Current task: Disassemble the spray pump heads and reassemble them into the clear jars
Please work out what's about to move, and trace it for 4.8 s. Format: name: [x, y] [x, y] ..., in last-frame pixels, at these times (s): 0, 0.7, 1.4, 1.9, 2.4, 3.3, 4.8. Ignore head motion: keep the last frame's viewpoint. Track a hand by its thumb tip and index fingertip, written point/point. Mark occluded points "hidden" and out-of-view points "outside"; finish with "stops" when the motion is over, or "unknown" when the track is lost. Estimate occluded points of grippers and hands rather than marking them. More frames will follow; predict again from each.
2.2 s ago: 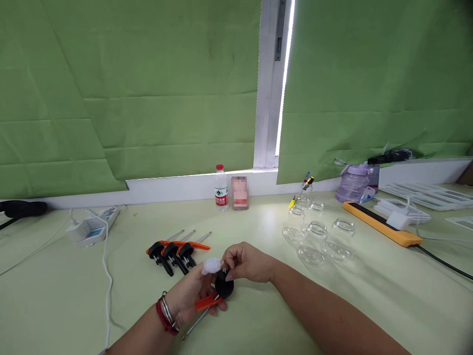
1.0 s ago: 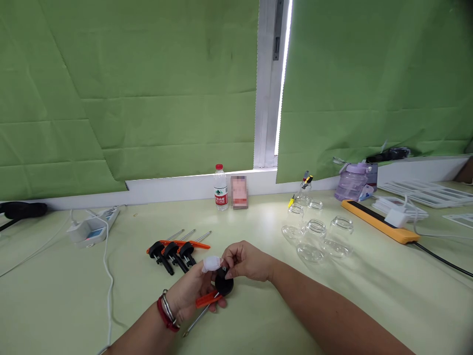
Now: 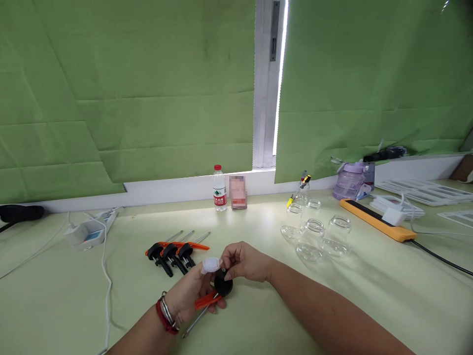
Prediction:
black spray pump head with orange trigger: [221, 287] [221, 287] [222, 286] [224, 281] [212, 249] [214, 252] [212, 242]
left hand: [219, 261]/[227, 274] [219, 259]/[227, 275] [217, 251]/[230, 274] [225, 258]/[231, 271] [212, 248]/[209, 233] [218, 258]/[215, 237] [192, 240]/[185, 235]
right hand: [226, 284]/[225, 269] [225, 283]/[223, 269] [225, 279]/[223, 268] [227, 271]/[224, 261] [225, 251]/[227, 270] [232, 260]/[233, 260] [213, 278]/[209, 251]

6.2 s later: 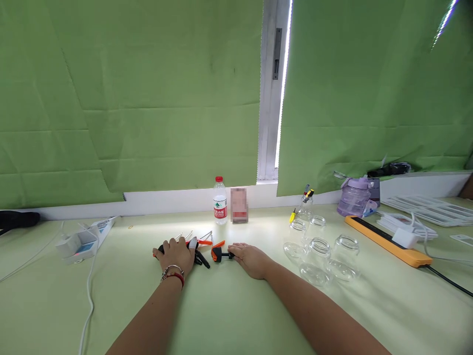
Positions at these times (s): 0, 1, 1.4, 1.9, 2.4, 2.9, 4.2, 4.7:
black spray pump head with orange trigger: [219, 253] [216, 257] [220, 265] stops
clear jar: [316, 261] [316, 261] [316, 261] [315, 262] [295, 270] [277, 276] stops
left hand: [193, 240]/[185, 243] [227, 254]/[220, 247] [231, 266]/[221, 265] [232, 269]/[222, 266] stops
right hand: [236, 257]/[226, 250] [236, 263]/[232, 261] [262, 271]/[251, 256] [312, 244]/[313, 228] [290, 254]/[288, 244] [273, 270]/[270, 248] stops

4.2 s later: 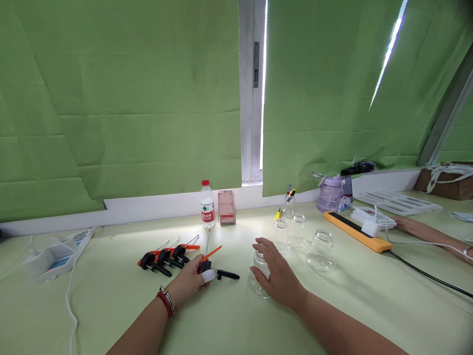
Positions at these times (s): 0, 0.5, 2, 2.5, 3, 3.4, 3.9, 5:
black spray pump head with orange trigger: [207, 267] [207, 268] [198, 253] [212, 263] [213, 269] [213, 272] [211, 283] [209, 282]
clear jar: [261, 273] [261, 274] [255, 253] [240, 270] [239, 273] [240, 270] [237, 281] [236, 278]
left hand: [216, 271]/[210, 271] [216, 271]/[210, 270] [203, 247]/[203, 253] [218, 255]/[213, 265] [214, 251]/[216, 266] [216, 253]/[219, 271] [213, 261]/[215, 281] [209, 260]/[214, 280]
right hand: [257, 267]/[253, 248] [257, 268]/[253, 248] [268, 267]/[257, 242] [250, 286]/[246, 257] [248, 289]/[243, 261] [246, 292]/[250, 249] [246, 303]/[244, 255] [251, 271]/[243, 252]

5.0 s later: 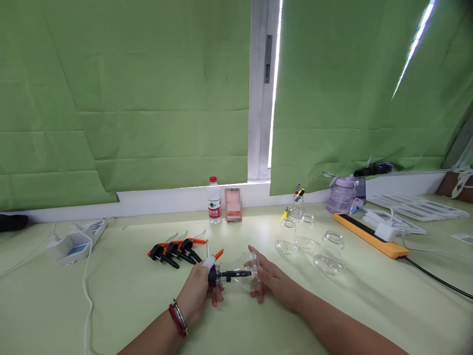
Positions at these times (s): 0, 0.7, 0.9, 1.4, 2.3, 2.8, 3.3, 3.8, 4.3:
right hand: [257, 267]/[249, 248] [256, 282]/[248, 248] [256, 262]/[243, 263] [259, 259]/[245, 262] [256, 280]/[246, 255] [255, 279]/[248, 250] [254, 279]/[249, 247] [254, 281]/[249, 247] [254, 269]/[245, 257]

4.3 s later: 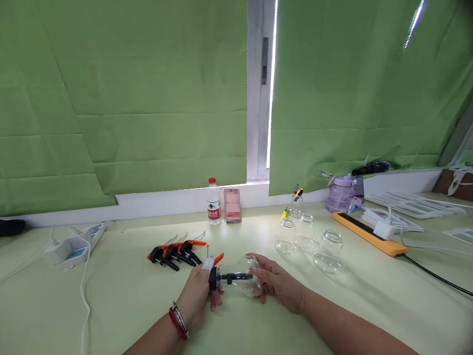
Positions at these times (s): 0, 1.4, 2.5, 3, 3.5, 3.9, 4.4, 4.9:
black spray pump head with orange trigger: [215, 278] [251, 228] [264, 213] stops
clear jar: [242, 277] [251, 246] [265, 228] stops
black spray pump head with orange trigger: [186, 248] [191, 253] [204, 266] [204, 266] [207, 268] [209, 267] [203, 256] [208, 260]
clear jar: [286, 238] [286, 238] [286, 238] [289, 233] [278, 240] [270, 244] [261, 249] [256, 257]
left hand: [216, 255]/[220, 278] [189, 255]/[194, 241] [208, 266]/[207, 251] [207, 275]/[207, 249] [210, 279]/[209, 248] [209, 275]/[213, 257] [211, 263]/[207, 249] [217, 270]/[214, 251]
right hand: [254, 270]/[245, 258] [250, 258]/[255, 236] [277, 232]/[279, 211] [279, 233]/[298, 218] [275, 259]/[278, 243] [272, 267]/[270, 245] [270, 268]/[263, 239] [264, 278]/[255, 246]

